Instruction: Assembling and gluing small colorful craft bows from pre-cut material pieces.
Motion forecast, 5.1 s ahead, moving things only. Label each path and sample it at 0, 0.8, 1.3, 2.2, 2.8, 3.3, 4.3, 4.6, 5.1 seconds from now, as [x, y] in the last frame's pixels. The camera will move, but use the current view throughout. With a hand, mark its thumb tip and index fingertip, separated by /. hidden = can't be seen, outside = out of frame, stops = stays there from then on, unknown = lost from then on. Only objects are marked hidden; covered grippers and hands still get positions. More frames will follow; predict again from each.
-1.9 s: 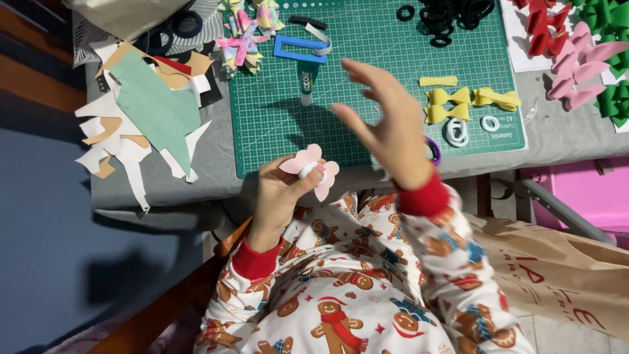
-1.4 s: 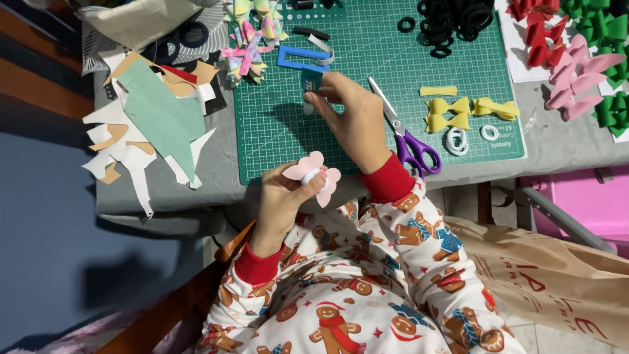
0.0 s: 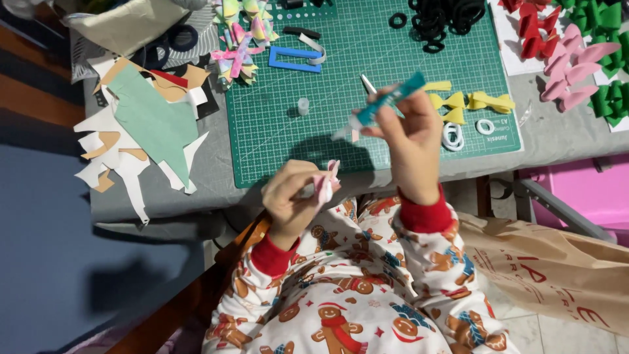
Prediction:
pink bow with white hair tie: [327, 184] [357, 205] [359, 207] [364, 209] [364, 210] [364, 210] [364, 211] [364, 210] [329, 196]
teal glue tube: [387, 101] [412, 159] [407, 159] [415, 166] [415, 164] [415, 160] [420, 167] [420, 163] [394, 106]
left hand: [335, 184]/[324, 173] [363, 202]/[357, 192] [362, 201]/[362, 194] [367, 203]/[364, 198] [367, 203]/[365, 198] [367, 204]/[366, 198] [367, 206]/[366, 199] [367, 206]/[366, 199] [337, 198]/[330, 189]
right hand: [381, 110]/[384, 90] [435, 144]/[418, 146] [425, 147]/[412, 148] [428, 158]/[414, 160] [429, 157]/[417, 158] [430, 150]/[418, 152] [435, 157]/[422, 159] [436, 153]/[422, 156] [397, 105]/[391, 106]

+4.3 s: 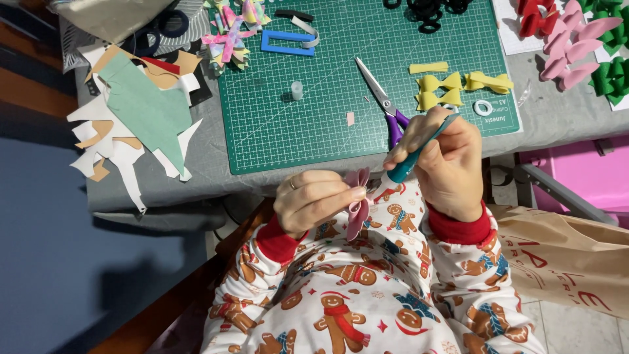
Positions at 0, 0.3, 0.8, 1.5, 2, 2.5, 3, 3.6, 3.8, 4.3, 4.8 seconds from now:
pink bow with white hair tie: [358, 202] [358, 201] [324, 188] [297, 170] [301, 162] [305, 161] [313, 158] [319, 160] [321, 162] [324, 161] [321, 155]
teal glue tube: [415, 155] [415, 152] [388, 93] [296, 76] [293, 72] [294, 68] stops
left hand: [361, 197]/[360, 189] [362, 197]/[359, 190] [332, 189]/[324, 181] [303, 167]/[303, 163] [305, 163]/[307, 156] [309, 162]/[315, 151] [317, 159]/[323, 149] [326, 165]/[333, 156] [329, 170]/[332, 159] [330, 168]/[336, 158] [326, 159]/[336, 152]
right hand: [430, 144]/[417, 148] [431, 140]/[418, 144] [391, 92]/[385, 93] [299, 80]/[301, 69] [287, 83]/[293, 68] [287, 88]/[302, 72] [348, 126]/[348, 105] [344, 171]/[352, 159] [345, 173]/[353, 162] [344, 175]/[352, 168] [351, 172]/[357, 161]

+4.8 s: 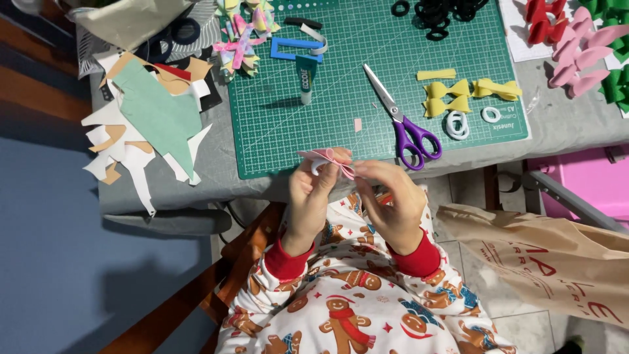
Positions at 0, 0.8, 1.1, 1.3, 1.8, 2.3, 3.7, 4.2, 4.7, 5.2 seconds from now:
purple-handled scissors: [397, 115] [397, 115] [400, 114] [396, 105] [397, 96] stops
pink bow with white hair tie: [329, 162] [331, 143] [335, 142] [334, 142] [333, 142] [323, 142] [331, 140] stops
left hand: [334, 167]/[344, 160] [338, 149]/[343, 139] [342, 149]/[348, 142] [340, 150]/[347, 144] [337, 147]/[345, 140] [329, 147]/[338, 142] [336, 147]/[344, 142] stops
right hand: [359, 180]/[365, 170] [389, 165]/[397, 152] [406, 167]/[417, 157] [404, 155]/[414, 150] [354, 138]/[369, 100] [345, 213]/[338, 200] [336, 157]/[343, 142] stops

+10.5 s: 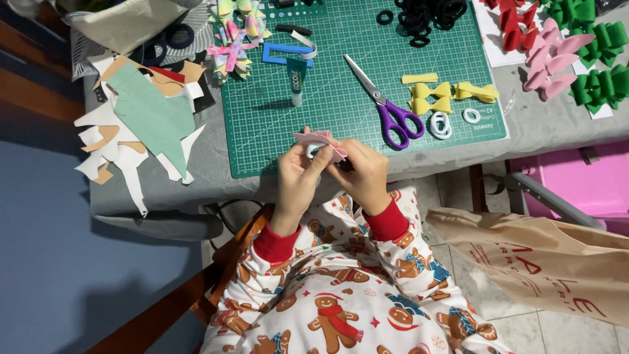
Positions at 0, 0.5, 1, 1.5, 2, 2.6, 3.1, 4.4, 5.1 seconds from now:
pink bow with white hair tie: [321, 143] [322, 146] [322, 145] [321, 145] [322, 145] [322, 144] [325, 151] [333, 159] [331, 166]
left hand: [329, 150]/[334, 145] [331, 151]/[335, 149] [329, 152]/[334, 144] [330, 151]/[335, 146] [329, 151]/[335, 148] [329, 152]/[334, 147] [331, 156]/[340, 151] [338, 165]/[344, 154] [341, 171]/[346, 164]
right hand: [326, 158]/[332, 145] [326, 159]/[334, 147] [326, 157]/[332, 144] [326, 157]/[332, 145] [325, 158]/[331, 144] [328, 158]/[333, 145] [348, 170]/[354, 149] [353, 163]/[363, 157] [377, 161]/[333, 162]

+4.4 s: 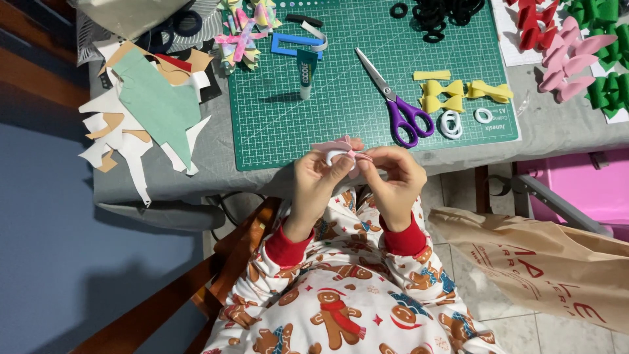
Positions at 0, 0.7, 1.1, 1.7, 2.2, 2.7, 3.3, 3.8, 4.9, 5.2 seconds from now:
pink bow with white hair tie: [342, 153] [340, 161] [341, 164] [343, 169] [343, 169] [345, 172] [351, 169] [356, 155] [599, 80] [550, 97]
left hand: [348, 160]/[354, 149] [351, 166]/[356, 159] [354, 171]/[356, 165] [357, 175]/[358, 170] [358, 176]/[358, 170] [358, 181]/[358, 175] [344, 193]/[351, 145] [345, 153]/[346, 145] [363, 168]/[364, 162] [363, 165]/[364, 160]
right hand: [363, 159]/[373, 153] [387, 157]/[341, 157] [377, 160]/[337, 174] [370, 163]/[350, 172] [371, 165]/[351, 176] [370, 171]/[347, 176] [368, 176]/[349, 145] [369, 171]/[392, 129] [595, 83]/[603, 76] [566, 99]/[589, 95]

